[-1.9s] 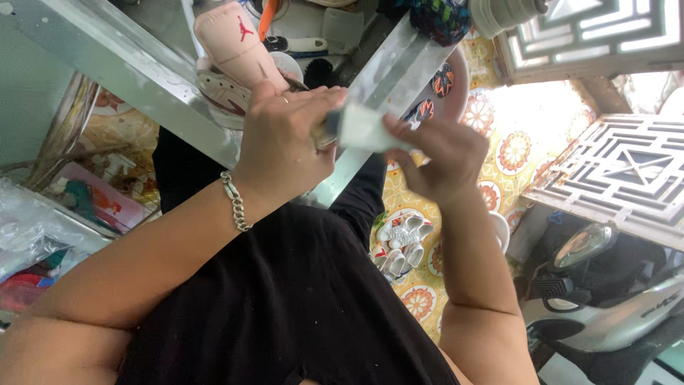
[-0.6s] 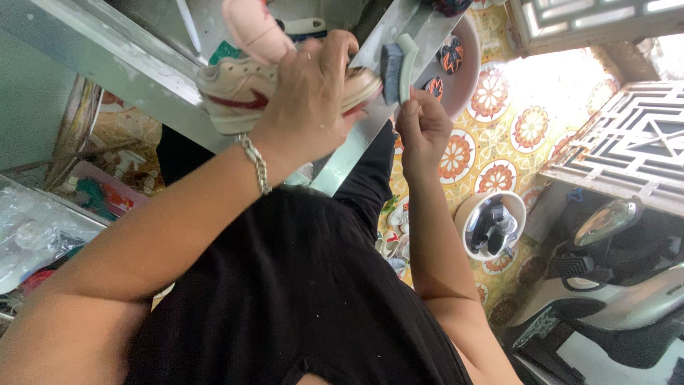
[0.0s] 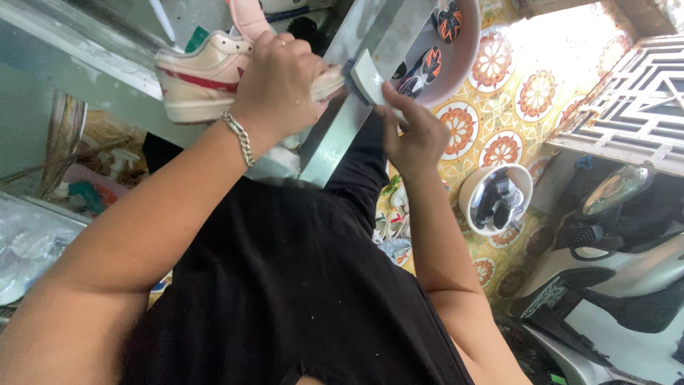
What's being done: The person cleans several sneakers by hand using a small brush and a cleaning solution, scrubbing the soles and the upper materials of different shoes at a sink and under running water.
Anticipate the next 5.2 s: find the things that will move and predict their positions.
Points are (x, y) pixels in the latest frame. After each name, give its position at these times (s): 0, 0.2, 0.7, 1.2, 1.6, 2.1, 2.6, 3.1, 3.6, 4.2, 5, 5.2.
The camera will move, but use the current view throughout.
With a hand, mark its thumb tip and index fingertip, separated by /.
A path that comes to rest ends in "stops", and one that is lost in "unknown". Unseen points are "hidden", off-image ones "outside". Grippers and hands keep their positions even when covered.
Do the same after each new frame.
pink sneaker with red swoosh: (237, 81) (233, 81) (239, 115) (230, 129) (235, 127) (237, 121) (241, 123) (239, 125) (244, 125) (245, 121) stops
white rectangular scrub brush: (371, 83) (354, 90) (353, 61) (278, 100) (295, 71) (292, 94) (278, 129) (300, 110) (307, 109) (282, 138) (272, 119) (286, 93)
left hand: (330, 97)/(321, 78) (324, 90)/(320, 83) (318, 132)/(314, 111) (271, 147)/(221, 128) (242, 145)/(253, 119) (250, 141)/(247, 112) (255, 141)/(255, 120) (252, 148)/(249, 117) (256, 148)/(251, 117) (252, 142)/(254, 112) (259, 148)/(256, 107) (260, 151)/(259, 110)
right hand: (378, 99)/(385, 81) (368, 114)/(377, 97) (346, 101)/(351, 87) (287, 135)/(298, 106) (304, 104)/(321, 60) (316, 116)/(304, 93) (308, 135)/(296, 125) (318, 120)/(318, 105) (322, 118)/(321, 102) (310, 143)/(318, 145) (307, 138)/(299, 132) (315, 112)/(308, 98)

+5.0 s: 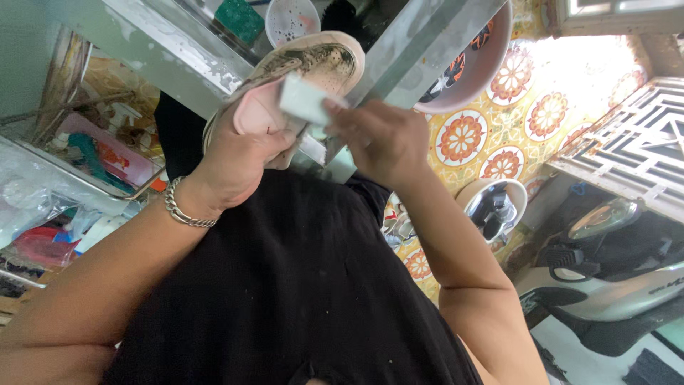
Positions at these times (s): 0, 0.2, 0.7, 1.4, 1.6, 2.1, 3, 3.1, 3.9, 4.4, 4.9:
pink sneaker with red swoosh: (284, 94) (284, 96) (285, 97) (287, 90) (287, 86) (290, 88) (289, 91) (289, 94) (283, 89) (178, 46) (155, 13)
white rectangular scrub brush: (310, 102) (328, 76) (338, 72) (314, 100) (313, 102) (337, 91) (374, 69) (397, 45) (377, 53) outside outside
left hand: (291, 129)/(293, 86) (293, 133)/(298, 89) (295, 138)/(293, 92) (296, 131)/(294, 91) (296, 132)/(293, 90) (300, 133)/(298, 89) (301, 134)/(296, 94) (301, 137)/(295, 96) (302, 135)/(296, 96) (203, 94)/(176, 47) (182, 68)/(161, 38)
right hand: (342, 127)/(336, 119) (356, 101)/(352, 85) (361, 95)/(359, 79) (364, 107)/(346, 97) (345, 131)/(341, 117) (353, 119)/(353, 104) (387, 93)/(377, 81) (395, 78)/(399, 61) (383, 88)/(378, 67) outside outside

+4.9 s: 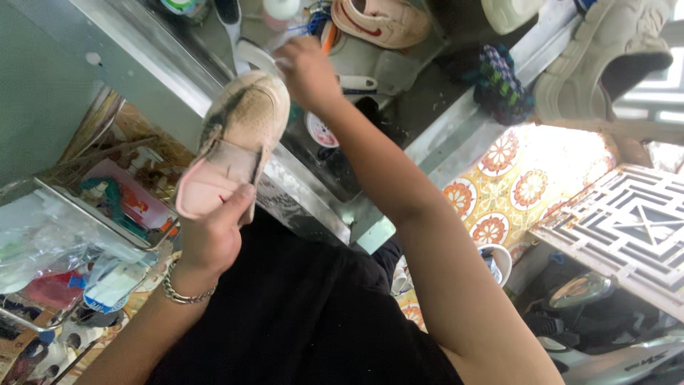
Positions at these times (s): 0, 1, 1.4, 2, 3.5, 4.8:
pink sneaker with red swoosh: (235, 144) (229, 155) (242, 180) (292, 209) (325, 202) (313, 201)
white rectangular scrub brush: (260, 58) (291, 89) (304, 102) stops
light blue oval brush: (229, 21) (260, 40) (330, 124) (391, 153) (347, 167) (393, 162)
left hand: (249, 189)/(235, 161) (234, 203)/(217, 163) (201, 208)/(232, 166) (284, 239)/(290, 201) (319, 249)/(335, 204) (333, 255)/(337, 236)
right hand: (279, 67)/(278, 56) (262, 67)/(260, 38) (347, 140)/(347, 135) (393, 211)/(402, 176) (363, 216)/(370, 197) (399, 208)/(409, 193)

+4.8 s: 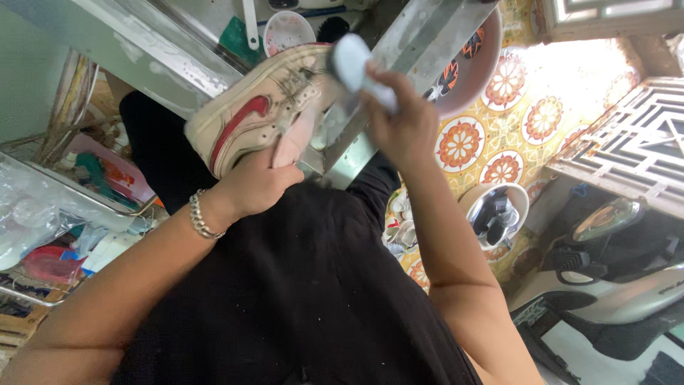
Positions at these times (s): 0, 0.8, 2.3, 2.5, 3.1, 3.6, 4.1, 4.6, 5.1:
pink sneaker with red swoosh: (265, 112) (264, 117) (266, 119) (263, 113) (261, 112) (255, 104) (246, 86) (310, 1) outside
light blue oval brush: (357, 70) (330, 95) (307, 133) (294, 138) (297, 111) (368, 73) (356, 46) (361, 3) outside
left hand: (298, 171)/(302, 153) (310, 178)/(312, 162) (313, 180)/(315, 139) (313, 176)/(316, 151) (308, 178)/(313, 134) (294, 177)/(298, 117) (278, 159)/(281, 105) outside outside
right hand: (356, 101)/(365, 80) (337, 120)/(342, 94) (329, 147)/(322, 126) (338, 142)/(328, 122) (335, 118)/(339, 93) (351, 104)/(365, 84) (350, 83)/(368, 59) (340, 35)/(318, 8) outside

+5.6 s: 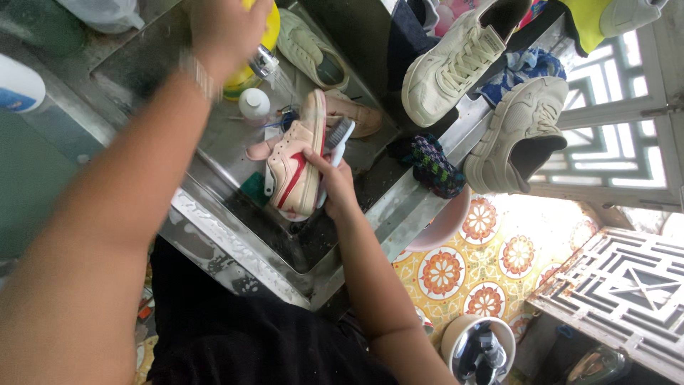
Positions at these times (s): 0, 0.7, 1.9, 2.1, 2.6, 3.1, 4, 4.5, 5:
pink sneaker with red swoosh: (297, 158) (288, 146) (291, 112) (297, 100) (313, 92) (304, 106) (291, 96) (291, 106) (284, 105)
light blue oval brush: (338, 144) (318, 127) (337, 92) (342, 93) (374, 87) (366, 87) (334, 91) (337, 87) (328, 83)
left hand: (263, 21)/(260, 15) (270, 128)/(279, 137) (270, 90)/(288, 87) (267, 92)/(283, 95) (274, 94)/(296, 93) (270, 101)/(294, 102) (295, 143)/(297, 132) (293, 176)/(294, 164) (299, 168)/(289, 151)
right hand: (308, 151)/(308, 150) (291, 143)/(292, 141) (295, 119)/(314, 101) (299, 105)/(323, 89) (323, 88)/(342, 85) (344, 79)/(347, 75) (316, 87)/(305, 98) (302, 98)/(307, 96) (305, 84)/(305, 83)

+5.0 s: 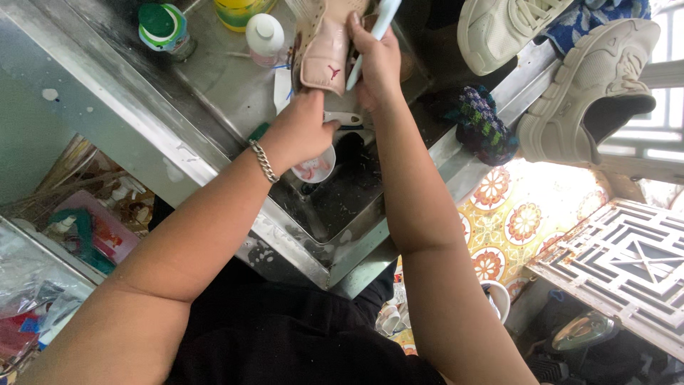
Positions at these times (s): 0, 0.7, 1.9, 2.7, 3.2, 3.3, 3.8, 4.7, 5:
pink sneaker with red swoosh: (326, 45) (318, 127) (319, 275) (324, 268) (246, 251) (247, 251) (257, 242) (297, 265) (301, 264)
light blue oval brush: (382, 19) (415, 105) (354, 274) (298, 310) (308, 173) (301, 162) (350, 200) (341, 257) (331, 263)
left hand: (338, 124)/(326, 103) (320, 193)/(325, 137) (309, 305)/(315, 263) (316, 313)/(318, 267) (241, 269)/(242, 228) (234, 270)/(243, 229) (255, 276)/(257, 234) (307, 304)/(317, 265) (313, 309)/(323, 279)
right hand: (354, 18)/(353, 18) (359, 118)/(355, 128) (366, 298)/(370, 281) (326, 316)/(328, 298) (326, 182)/(328, 174) (316, 174)/(319, 167) (355, 226)/(358, 201) (349, 275)/(357, 260) (353, 276)/(360, 262)

